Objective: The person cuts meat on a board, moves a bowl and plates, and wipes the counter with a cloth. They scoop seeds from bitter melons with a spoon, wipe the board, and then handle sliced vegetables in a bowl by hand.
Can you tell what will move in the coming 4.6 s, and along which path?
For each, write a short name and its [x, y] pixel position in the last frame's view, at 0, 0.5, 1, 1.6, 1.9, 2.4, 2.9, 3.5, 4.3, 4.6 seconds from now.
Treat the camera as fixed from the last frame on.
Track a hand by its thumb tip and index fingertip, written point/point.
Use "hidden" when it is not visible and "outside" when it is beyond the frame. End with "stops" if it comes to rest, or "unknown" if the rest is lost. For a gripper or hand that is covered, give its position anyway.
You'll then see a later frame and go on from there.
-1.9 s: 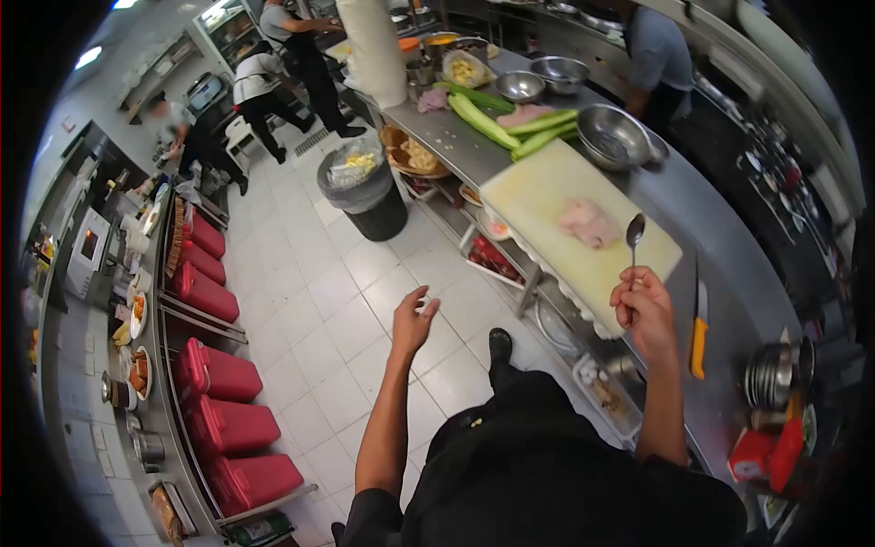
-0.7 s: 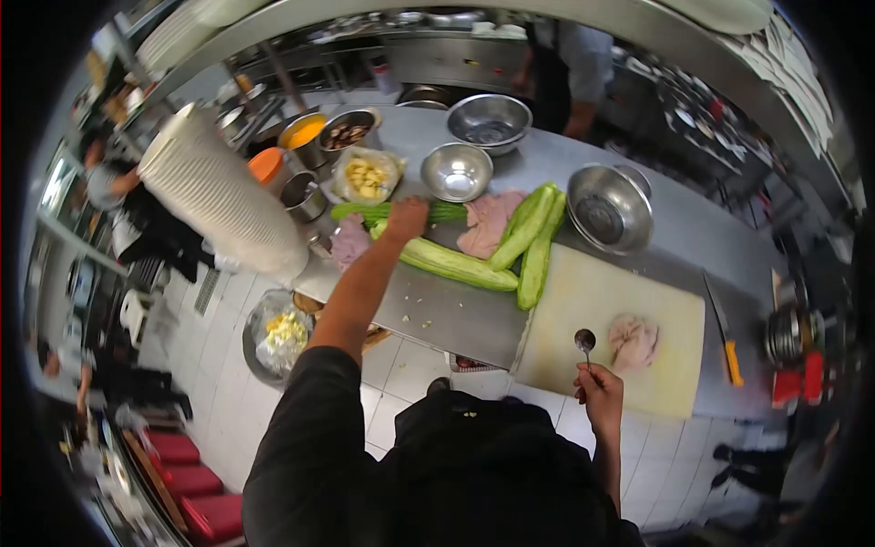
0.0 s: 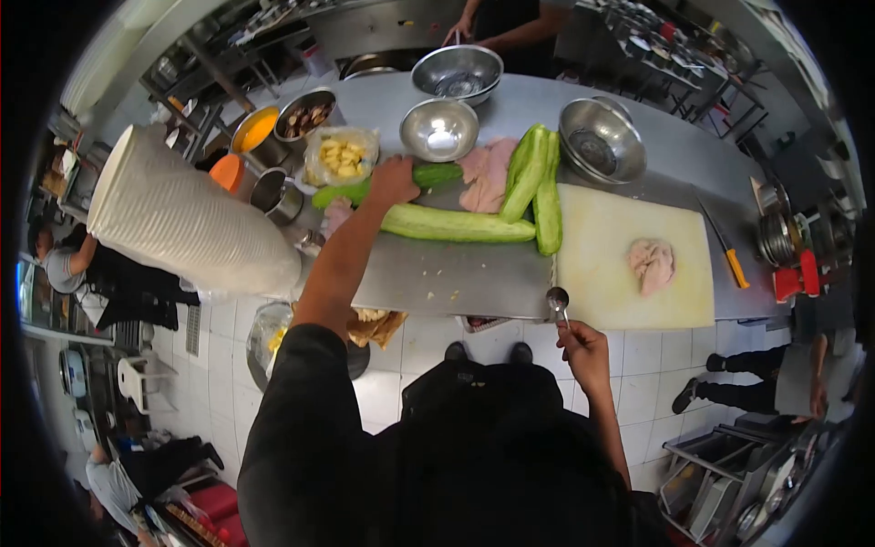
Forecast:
metal spoon: [561, 308] [522, 266] [575, 252] [634, 237] [631, 237] [529, 256] [421, 277] [524, 244] [518, 255] [508, 241]
long bitter melon half: [388, 185] [370, 150] [446, 177] [609, 241] [602, 240] [542, 258] [405, 285] [441, 293] [452, 295] [437, 272]
left hand: [410, 185]/[408, 164] [378, 161]/[372, 128] [459, 204]/[446, 141] [562, 274]/[548, 248] [519, 281]/[499, 255] [282, 337]/[271, 338] [354, 290]/[359, 283] [380, 316]/[388, 306] [410, 321]/[416, 310] [398, 279]/[399, 269]
right hand: [563, 330]/[558, 327] [525, 291]/[522, 291] [558, 244]/[564, 190] [617, 285]/[613, 267] [614, 289]/[609, 269] [556, 307]/[560, 279] [441, 302]/[445, 269] [533, 260]/[536, 262] [523, 268]/[528, 268] [515, 244]/[521, 247]

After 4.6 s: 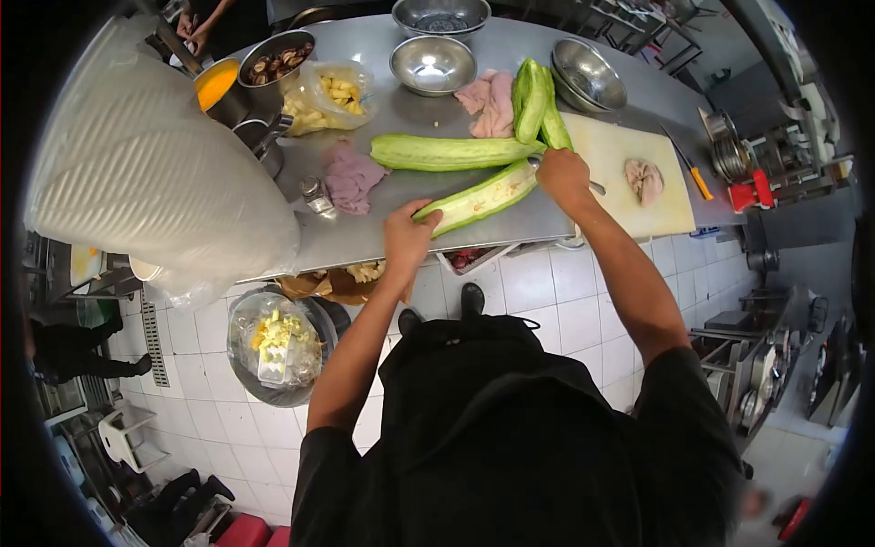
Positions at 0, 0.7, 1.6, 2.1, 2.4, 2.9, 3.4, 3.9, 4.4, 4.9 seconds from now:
metal spoon: [539, 163] [513, 201] [476, 213] [510, 262] [516, 251] [525, 234] [503, 233] [482, 233] [462, 232] [496, 214]
long bitter melon half: [479, 200] [488, 211] [476, 202] [489, 196] [482, 199] [497, 194] [491, 191] [477, 189] [477, 189] [483, 205]
small clump of melon pulp: hidden hidden hidden hidden [441, 226] [443, 237] [435, 229] [371, 264] [256, 339] hidden
left hand: [439, 214]/[431, 204] [435, 226]/[454, 226] [429, 221]/[443, 221] [424, 217]/[448, 215] [400, 212]/[436, 208] [424, 216]/[448, 213] [396, 204]/[432, 195] [392, 272]/[382, 232] [266, 336]/[247, 331] [378, 279]/[371, 264]
right hand: [549, 165]/[551, 168] [520, 203]/[524, 203] [479, 223]/[483, 221] [441, 256]/[449, 250] [457, 231]/[471, 231] [462, 248]/[465, 236] [444, 243]/[450, 243] [394, 271]/[400, 278] [432, 252]/[440, 251] [472, 222]/[472, 226]

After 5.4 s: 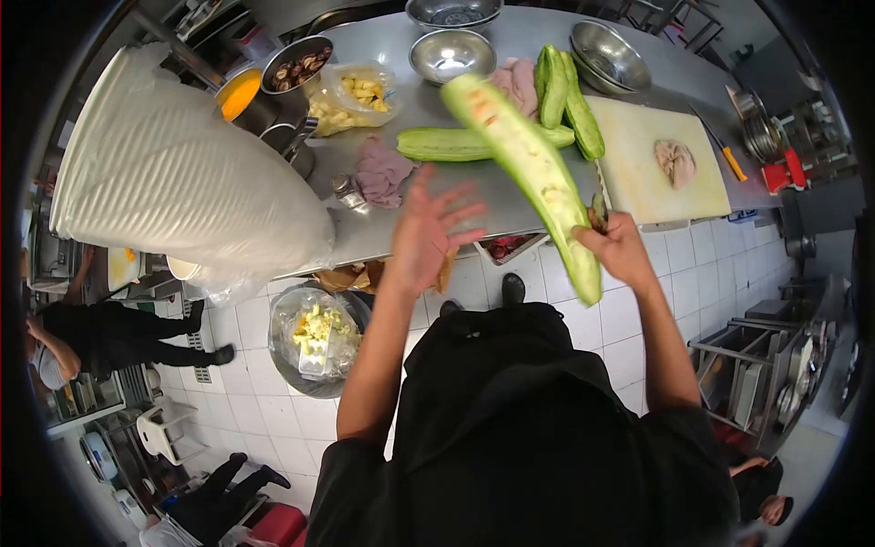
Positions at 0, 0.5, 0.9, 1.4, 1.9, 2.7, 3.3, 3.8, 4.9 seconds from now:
metal spoon: [597, 213] [562, 163] [573, 151] [599, 184] [559, 188] [487, 199] [510, 182] [567, 188] [511, 176]
long bitter melon half: [533, 167] [494, 192] [501, 195] [481, 200] [479, 200] [486, 190] [489, 191] [493, 185] [492, 183]
left hand: [415, 186]/[447, 174] [438, 232]/[430, 219] [454, 249]/[438, 232] [454, 248]/[442, 228] [454, 242]/[444, 222] [461, 235]/[452, 216] [448, 214]/[463, 205] [451, 207]/[461, 202] [443, 205]/[456, 198]
right hand: [576, 232]/[575, 236] [574, 170]/[575, 167] [584, 154]/[583, 155] [551, 163]/[552, 164] [533, 178]/[534, 178] [496, 206]/[499, 205] [517, 184]/[522, 182] [506, 197]/[515, 198] [515, 178]/[522, 178]

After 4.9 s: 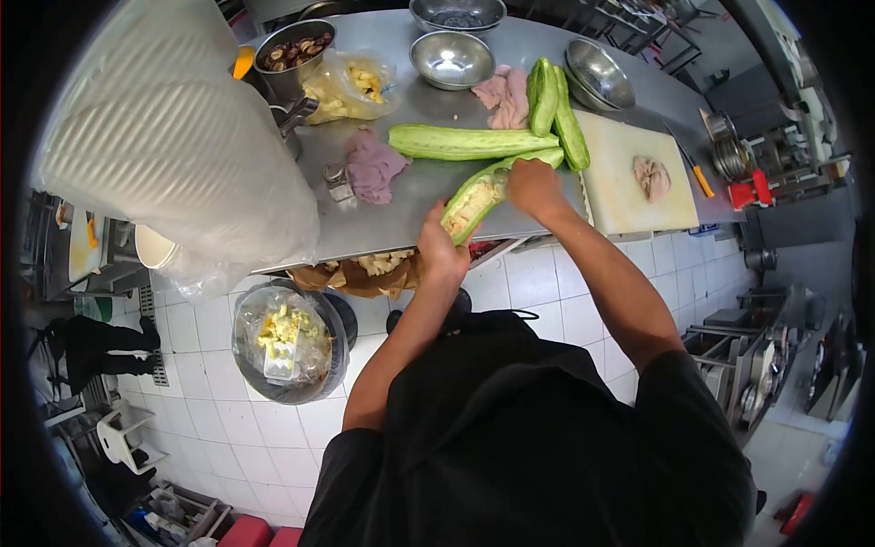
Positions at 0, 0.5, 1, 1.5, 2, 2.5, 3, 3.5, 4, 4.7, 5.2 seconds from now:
metal spoon: [506, 179] [479, 207] [466, 214] [548, 215] [524, 234] [500, 215] [477, 196] [455, 179] [481, 197] [571, 187] [536, 199]
long clump of melon pulp and seeds: [470, 206] [464, 216] [455, 216] [458, 210] [435, 209] [429, 188] [415, 180] [401, 185] [304, 311] hidden hidden
left hand: [438, 203]/[450, 197] [443, 205]/[451, 200] [436, 204]/[448, 196] [436, 203]/[448, 196] [429, 204]/[445, 195] [409, 186]/[434, 176] [412, 186]/[406, 156] [401, 194]/[392, 176] [308, 319]/[288, 301] [501, 188]/[486, 158] [506, 203]/[498, 170]
right hand: [511, 182]/[516, 183] [486, 213]/[491, 216] [479, 220]/[484, 218] [486, 203]/[491, 202] [457, 226]/[463, 226] [448, 212]/[451, 213] [437, 191]/[443, 194] [467, 186]/[472, 186] [488, 204]/[490, 209] [578, 198]/[573, 188] [551, 200]/[552, 182]

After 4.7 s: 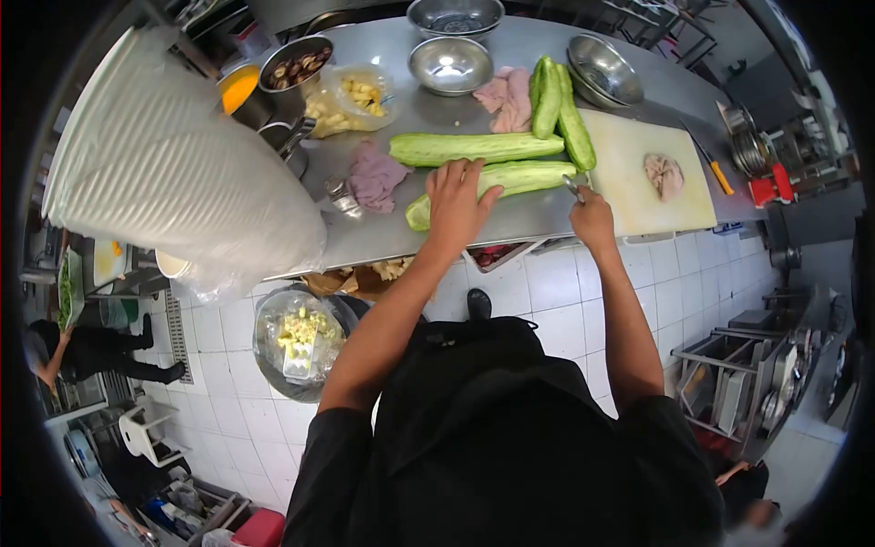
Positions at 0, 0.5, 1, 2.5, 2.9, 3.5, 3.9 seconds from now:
metal spoon: [574, 190] [538, 203] [502, 216] [522, 207] [515, 193] [510, 191] [507, 190]
left hand: [495, 194]/[479, 166] [506, 208]/[495, 176] [501, 209]/[493, 177] [481, 223]/[458, 187] [488, 221]/[469, 184] [484, 218]/[469, 180] [474, 229]/[449, 190]
right hand: [581, 201]/[576, 190] [554, 204]/[556, 185] [521, 210]/[522, 192] [529, 202]/[527, 187] [510, 211]/[510, 194] [498, 217]/[501, 209] [510, 203]/[508, 194]

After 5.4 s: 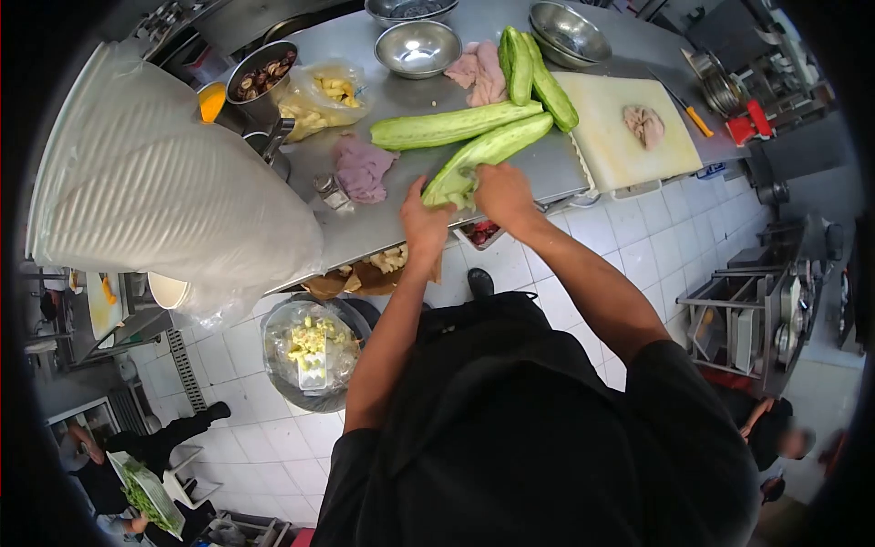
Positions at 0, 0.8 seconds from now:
metal spoon: [472, 174] [445, 213]
left hand: [448, 202]/[427, 177] [403, 180]/[436, 170]
right hand: [478, 189]/[481, 186] [454, 216]/[456, 217]

